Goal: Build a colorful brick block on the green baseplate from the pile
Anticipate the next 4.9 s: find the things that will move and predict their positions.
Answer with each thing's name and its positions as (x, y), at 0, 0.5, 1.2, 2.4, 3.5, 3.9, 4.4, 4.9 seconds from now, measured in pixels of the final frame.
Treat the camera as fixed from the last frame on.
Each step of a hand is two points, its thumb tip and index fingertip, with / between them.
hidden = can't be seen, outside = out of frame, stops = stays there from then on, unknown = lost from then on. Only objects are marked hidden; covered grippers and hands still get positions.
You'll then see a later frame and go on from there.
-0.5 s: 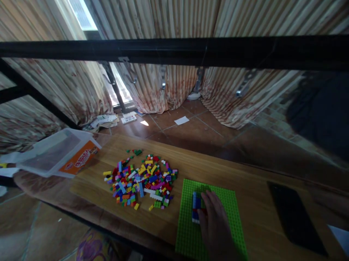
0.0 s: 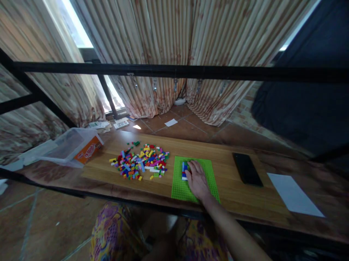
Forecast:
right hand: (187, 172)/(187, 163) (206, 167)/(202, 160) (197, 174)/(196, 163) (196, 172)/(193, 168) (198, 178)/(192, 177) (198, 178)/(192, 177) (199, 175)/(194, 174) (200, 173)/(194, 172)

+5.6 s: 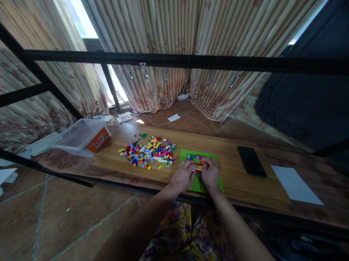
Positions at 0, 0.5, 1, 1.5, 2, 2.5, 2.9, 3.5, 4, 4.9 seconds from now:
long white brick: (162, 161) (162, 161) (162, 161) (162, 161) (162, 161) (162, 161) (162, 161) (174, 161) (189, 155) (190, 156)
left hand: (194, 173)/(200, 168) (194, 173)/(200, 168) (158, 171)/(160, 164) (150, 169)/(153, 166) (155, 166)/(159, 161) (160, 163)/(163, 160) (160, 163)/(162, 162) (171, 164)/(174, 162) (185, 154)/(188, 156) (187, 154)/(189, 156)
right hand: (206, 163)/(200, 162) (206, 163)/(200, 162) (206, 163)/(201, 163) (206, 163)/(201, 163) (206, 163)/(201, 163) (206, 164)/(201, 162) (206, 163)/(201, 162) (206, 163)/(200, 162) (205, 162)/(200, 160) (191, 156)/(188, 156)

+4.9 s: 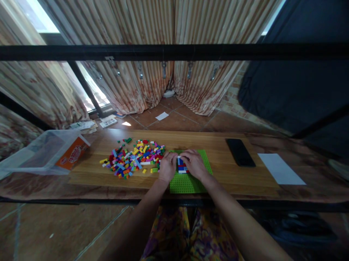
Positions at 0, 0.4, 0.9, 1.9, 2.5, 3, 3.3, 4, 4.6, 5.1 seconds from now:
light blue brick: hidden hidden hidden hidden hidden hidden hidden (134, 160) (147, 161) (175, 162)
left hand: (177, 156)/(179, 157) (174, 156)/(178, 153) (175, 158)/(180, 153) (177, 157)/(180, 156) (178, 158)/(180, 153) (158, 164)/(160, 158) (140, 166)/(134, 160) (140, 167)/(139, 160) (149, 162)/(150, 157) (171, 165)/(176, 162)
right hand: (181, 157)/(178, 157) (186, 155)/(183, 156) (185, 155)/(182, 157) (189, 153)/(187, 150) (202, 161)/(197, 160) stops

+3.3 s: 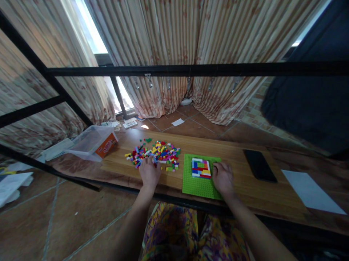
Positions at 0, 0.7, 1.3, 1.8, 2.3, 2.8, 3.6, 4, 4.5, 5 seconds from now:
light blue brick: hidden (153, 157) (164, 158) (189, 163) (196, 160) stops
left hand: (157, 162)/(153, 157) (157, 163)/(157, 158) (166, 160)/(167, 156) (185, 166)/(190, 164) (192, 161)/(196, 161) (195, 160)/(198, 161) (195, 161)/(197, 164) (196, 166)/(197, 164) (194, 168)/(189, 156) (197, 167)/(190, 155)

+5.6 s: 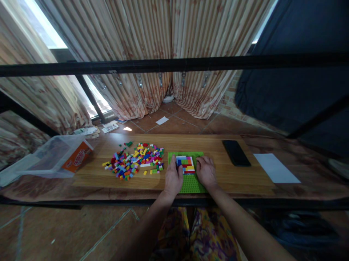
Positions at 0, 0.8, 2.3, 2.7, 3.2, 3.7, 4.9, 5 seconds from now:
right hand: (199, 163)/(195, 160) (208, 161)/(203, 157) (204, 162)/(199, 160) stops

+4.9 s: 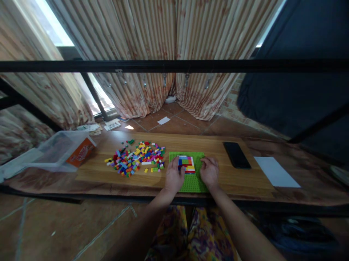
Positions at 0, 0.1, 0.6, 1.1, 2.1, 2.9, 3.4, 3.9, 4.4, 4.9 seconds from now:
orange brick: hidden hidden hidden hidden hidden (122, 172) (160, 172) (177, 161) (179, 160) (180, 160)
left hand: (182, 167)/(180, 157) (182, 168)/(180, 158) (159, 170)/(158, 162) (122, 175)/(119, 169) (138, 176)/(136, 167) (129, 174)/(130, 171) (159, 174)/(160, 171) (176, 162)/(178, 159) (177, 160)/(178, 159) (178, 160)/(179, 159)

